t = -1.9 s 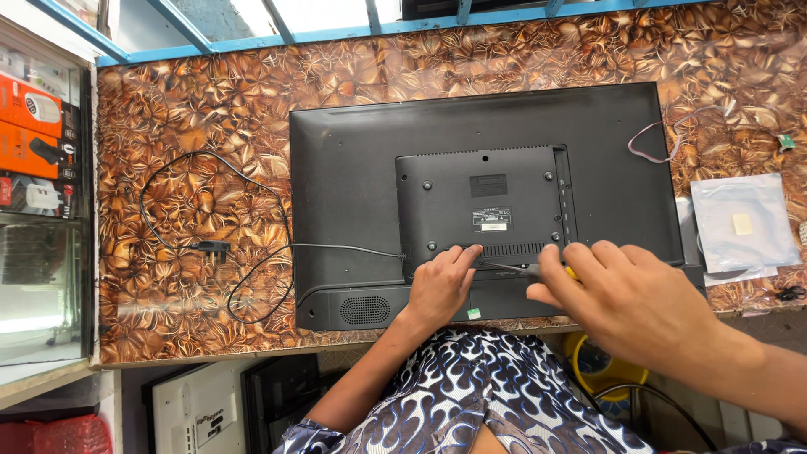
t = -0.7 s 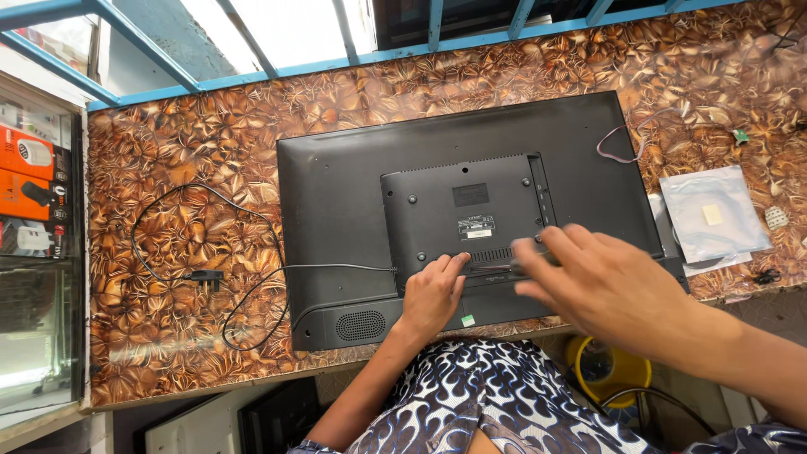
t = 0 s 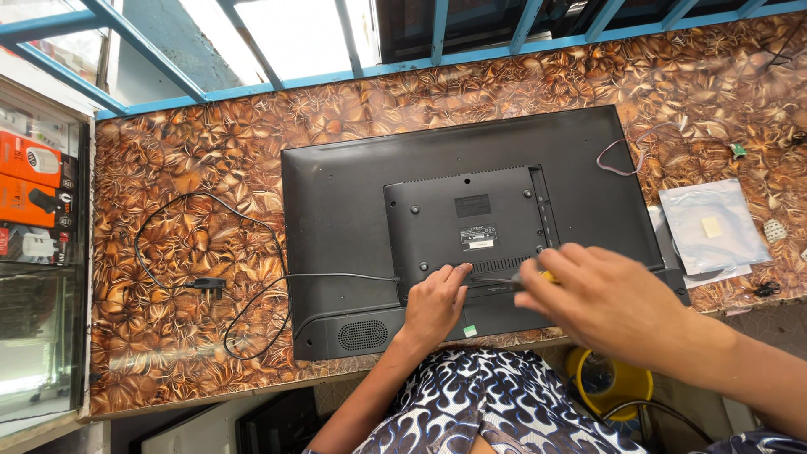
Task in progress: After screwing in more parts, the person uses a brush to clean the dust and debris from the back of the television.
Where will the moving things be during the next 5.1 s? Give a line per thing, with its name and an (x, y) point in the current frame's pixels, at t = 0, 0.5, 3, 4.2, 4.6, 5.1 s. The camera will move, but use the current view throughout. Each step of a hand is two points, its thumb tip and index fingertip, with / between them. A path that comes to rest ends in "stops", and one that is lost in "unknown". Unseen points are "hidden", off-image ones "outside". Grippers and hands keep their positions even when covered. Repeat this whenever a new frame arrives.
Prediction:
yellow and black screwdriver: (521, 280) (513, 279) (801, 203) stops
red-handled paintbrush: hidden hidden outside (613, 273) (617, 275) (615, 253)
left hand: (463, 294)/(470, 274) (463, 292)/(470, 271) outside (660, 391)/(649, 370) (640, 378)/(629, 360) (650, 380)/(641, 361)
right hand: (521, 310)/(528, 283) (517, 307)/(529, 295) outside (650, 288)/(628, 278) (649, 270)/(631, 268) (647, 257)/(634, 251)

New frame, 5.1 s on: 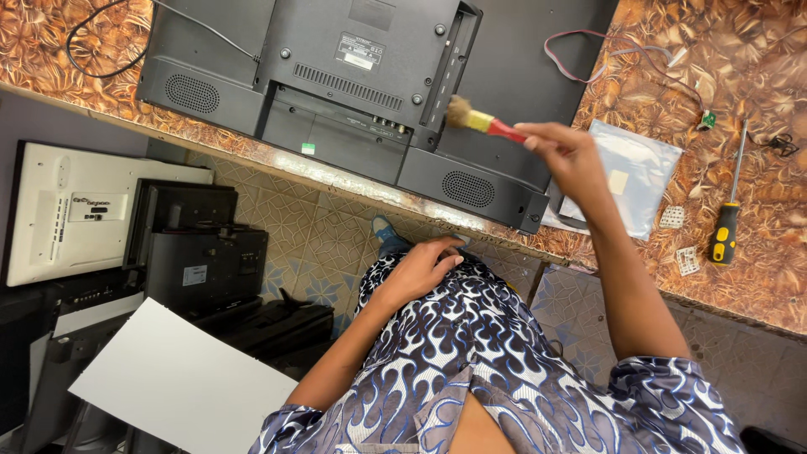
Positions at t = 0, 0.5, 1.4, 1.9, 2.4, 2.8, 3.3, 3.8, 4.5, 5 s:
red-handled paintbrush: (497, 129) (512, 152) (499, 113) (492, 140) (492, 136) (491, 134) (484, 160) (495, 143) (587, 96) (647, 189)
left hand: (459, 263)/(468, 250) (454, 261)/(458, 249) (437, 258)/(439, 243) (444, 260)/(446, 244) (447, 265)/(448, 249) (450, 268)/(452, 252) (446, 268)/(446, 255) (443, 271)/(444, 255) (422, 271)/(423, 252) (404, 261)/(404, 247)
right hand: (523, 145)/(516, 135) (545, 155)/(542, 152) (538, 107)/(530, 107) (524, 158)/(520, 143) (523, 155)/(519, 142) (513, 157)/(509, 144) (523, 173)/(515, 162) (525, 163)/(521, 152) (596, 122)/(592, 113) (660, 192)/(654, 184)

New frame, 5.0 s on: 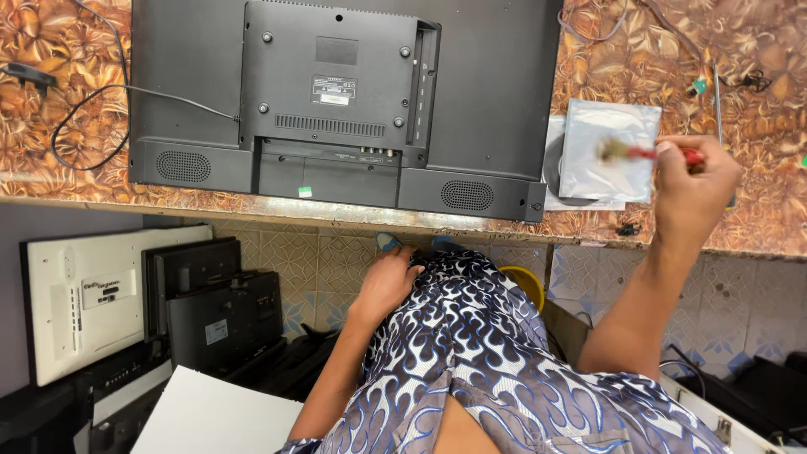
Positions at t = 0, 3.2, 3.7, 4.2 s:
right hand: (656, 154)/(649, 147) outside unknown

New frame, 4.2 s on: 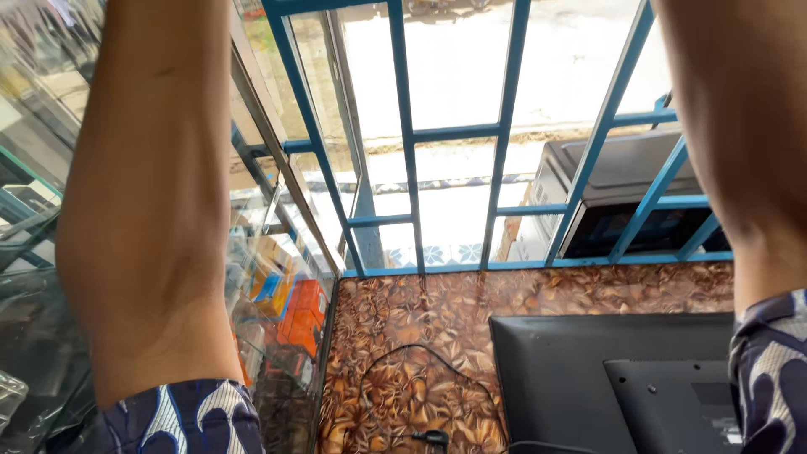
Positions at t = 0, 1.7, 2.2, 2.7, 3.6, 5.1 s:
cardboard box of TV stand legs: hidden (525, 354) (451, 338) (434, 349) (433, 371) (433, 371)
left hand: (364, 6)/(354, 23) (380, 431)/(384, 441) (386, 412)/(383, 389) outside/(367, 441) (459, 345)/(467, 350) (465, 358)/(472, 352)
right hand: (695, 26)/(681, 6) (656, 314)/(618, 282) (527, 364)/(497, 346) (510, 390)/(496, 376) outside/(514, 442) outside/(514, 444)

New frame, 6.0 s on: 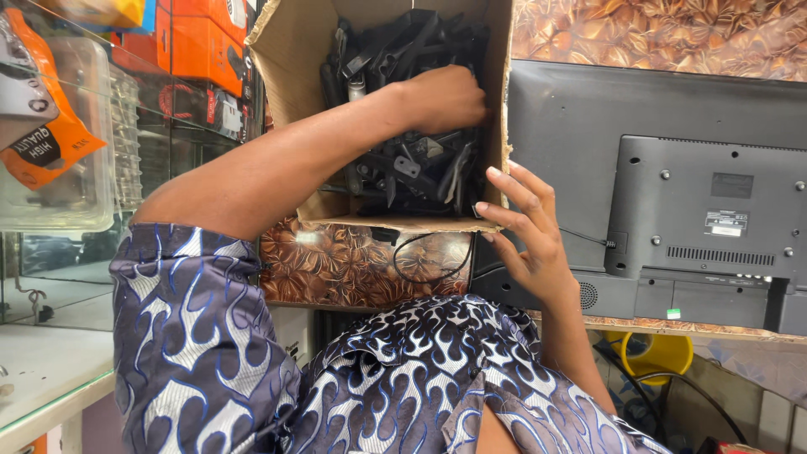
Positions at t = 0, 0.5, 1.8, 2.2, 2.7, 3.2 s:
black TV stand leg: hidden (507, 28) (632, 199) (629, 196) (619, 200) (601, 191)
plastic-wrapped TV stand leg: hidden (474, 125) (532, 328) (533, 314) (520, 323) (378, 145)
left hand: (468, 119)/(458, 125) (461, 69)/(504, 51) (561, 277)/(591, 274) (540, 258)/(592, 258) (523, 320)/(539, 264) (447, 84)/(463, 87)
right hand: (491, 240)/(480, 216) (524, 238)/(534, 187) (614, 249)/(658, 187) (616, 238)/(654, 184) (612, 211)/(620, 185) (630, 186)/(603, 182)

